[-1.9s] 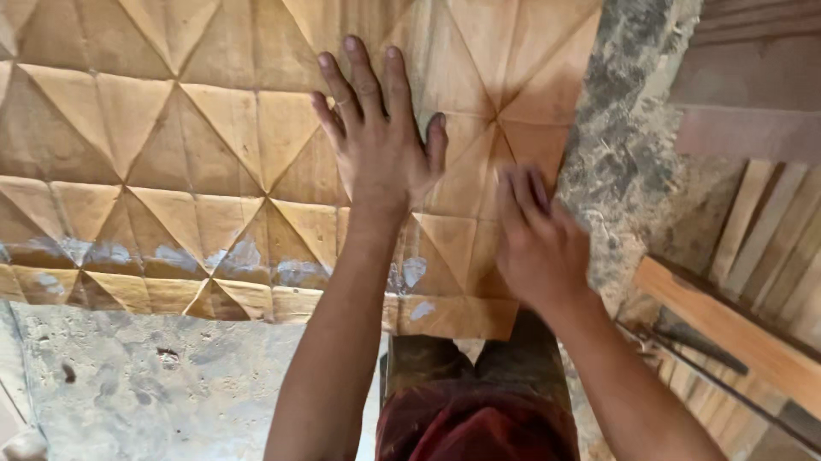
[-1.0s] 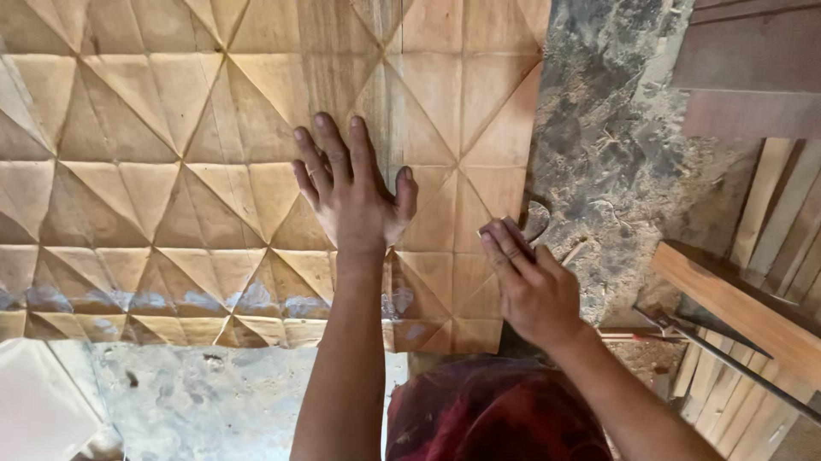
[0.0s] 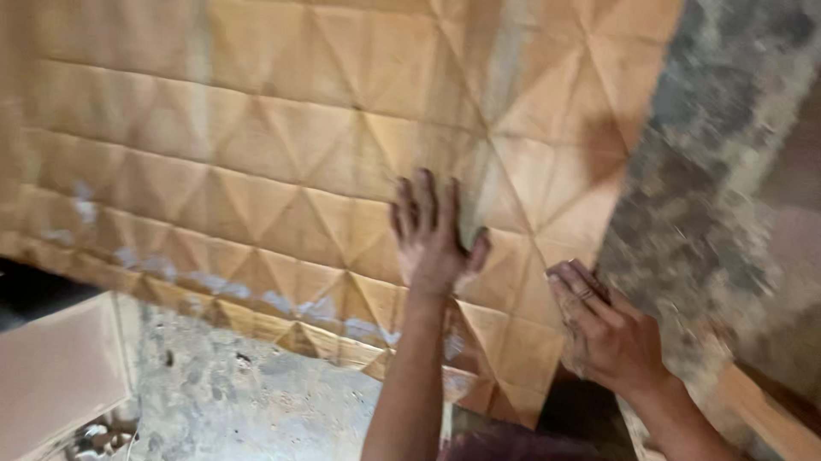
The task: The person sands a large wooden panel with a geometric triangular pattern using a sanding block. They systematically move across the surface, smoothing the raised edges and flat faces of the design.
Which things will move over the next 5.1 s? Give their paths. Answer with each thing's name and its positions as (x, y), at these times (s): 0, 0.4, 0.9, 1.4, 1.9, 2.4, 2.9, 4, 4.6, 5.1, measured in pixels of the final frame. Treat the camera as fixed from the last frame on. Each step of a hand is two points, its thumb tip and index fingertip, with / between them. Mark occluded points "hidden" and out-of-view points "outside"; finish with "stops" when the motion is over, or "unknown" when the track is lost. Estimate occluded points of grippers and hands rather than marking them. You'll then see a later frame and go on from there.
folded reddish-brown sandpaper block: (580, 277) (566, 259) (577, 301) (581, 292) (575, 271) (585, 297) (557, 262) (546, 297) (555, 271) (572, 310)
right hand: (574, 300)/(549, 265) (560, 294)/(550, 262) (563, 299)/(556, 273) (574, 326)/(561, 291) (566, 306)/(552, 268) (573, 317)/(559, 283) (541, 294)/(534, 263) (523, 311)/(526, 280) (527, 293)/(531, 260) (556, 324)/(550, 296)

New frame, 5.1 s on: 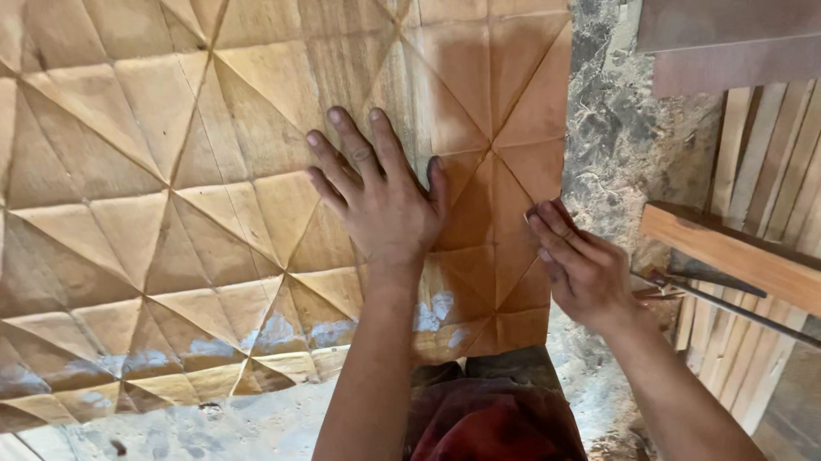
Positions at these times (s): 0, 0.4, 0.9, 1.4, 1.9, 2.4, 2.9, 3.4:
folded reddish-brown sandpaper block: (555, 214) (550, 183) (556, 183) (529, 152) (551, 218) (509, 174) (534, 227) (587, 231)
left hand: (433, 155)/(371, 106) (426, 148)/(365, 101) (417, 147)/(351, 113) (410, 146)/(347, 125) (407, 135)/(338, 120) (411, 141)/(367, 121) (394, 136)/(343, 110) (398, 135)/(343, 112)
right hand: (543, 235)/(528, 208) (552, 214)/(532, 183) (554, 203)/(528, 172) (546, 188)/(518, 164) (553, 236)/(516, 222) (526, 209)/(492, 192) (535, 243)/(497, 228) (601, 265)/(572, 225)

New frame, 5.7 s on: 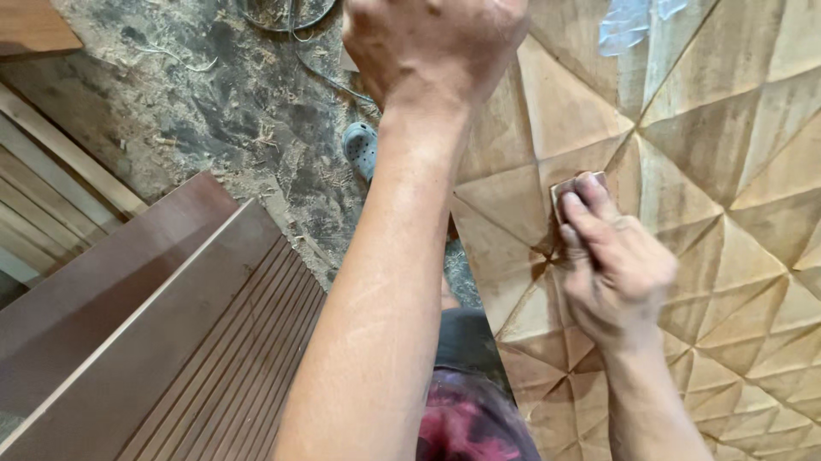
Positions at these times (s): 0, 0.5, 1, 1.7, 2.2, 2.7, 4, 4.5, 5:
folded reddish-brown sandpaper block: (572, 200) (568, 205) (550, 232) (540, 206) (542, 193) (469, 196) (565, 205) (555, 214) (565, 171)
right hand: (571, 212)/(576, 196) (536, 211)/(611, 192) (534, 218)/(573, 248) (515, 213)/(568, 217) (504, 206)/(560, 190) (472, 211)/(504, 196) (500, 241)/(581, 187) (480, 228)/(577, 178) (478, 206)/(590, 160)

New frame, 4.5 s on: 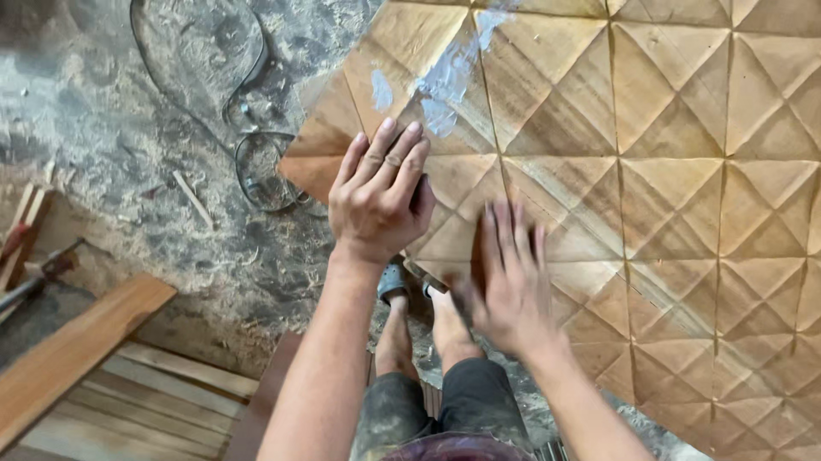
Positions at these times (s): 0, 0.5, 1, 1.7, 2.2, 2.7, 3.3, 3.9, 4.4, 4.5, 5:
folded reddish-brown sandpaper block: (493, 233) (479, 205) (543, 247) (558, 251) (521, 259) (536, 221) (542, 215) (520, 202) (538, 236) (521, 206) (524, 217)
left hand: (417, 171)/(422, 139) (416, 166)/(423, 131) (416, 168)/(422, 137) (414, 170)/(421, 141) (413, 169)/(420, 141) (409, 172)/(421, 143) (406, 179)/(413, 160) (406, 169)/(415, 138) stops
right hand: (452, 270)/(490, 204) (440, 258)/(487, 190) (535, 274)/(546, 224) (562, 262)/(581, 255) (522, 283)/(510, 254) (540, 247)/(542, 220) (539, 243)/(539, 210) (544, 248)/(520, 213) (556, 249)/(526, 217) (554, 238)/(520, 208) (563, 242)/(523, 212)

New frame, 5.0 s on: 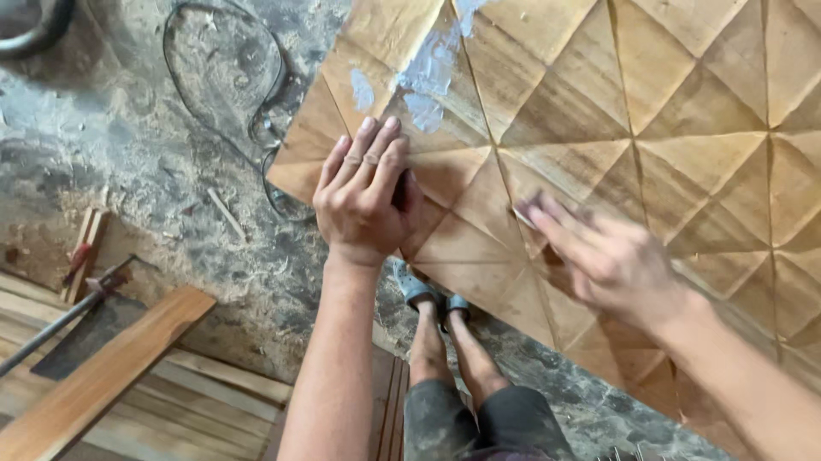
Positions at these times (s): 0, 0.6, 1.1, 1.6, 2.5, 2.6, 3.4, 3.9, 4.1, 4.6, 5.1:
folded reddish-brown sandpaper block: (532, 213) (521, 207) (512, 220) (493, 230) (491, 220) (488, 201) (479, 194) (500, 175) (473, 211) (495, 184) (488, 180)
left hand: (403, 165)/(401, 137) (405, 168)/(403, 143) (402, 171)/(401, 145) (401, 164)/(399, 134) (401, 168)/(403, 139) (401, 168)/(403, 139) (411, 179)/(412, 153) (416, 178)/(411, 161) (416, 173)/(410, 154) (416, 186)/(414, 161) (414, 187)/(414, 163)
right hand: (579, 238)/(530, 207) (566, 234)/(527, 207) (525, 257)/(512, 220) (524, 254)/(487, 222) (489, 246)/(494, 198) (483, 234)/(492, 187) (471, 222)/(486, 174) (472, 212)/(497, 177) (462, 239)/(488, 192) (478, 222)/(490, 182) (472, 224)/(488, 184)

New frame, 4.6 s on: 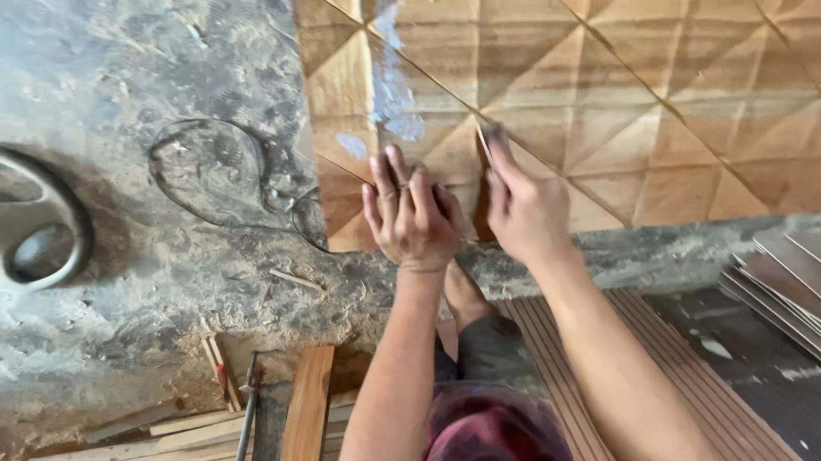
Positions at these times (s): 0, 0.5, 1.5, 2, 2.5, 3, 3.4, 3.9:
folded reddish-brown sandpaper block: (490, 141) (483, 144) (494, 139) (540, 172) (540, 131) (544, 160) (547, 140) (555, 167)
right hand: (496, 178)/(485, 143) (493, 184)/(486, 146) (514, 180)/(499, 152) (551, 180)/(523, 157) (550, 175)/(543, 143) (540, 189)/(547, 147) (534, 182)/(547, 144) (544, 191)/(557, 148)

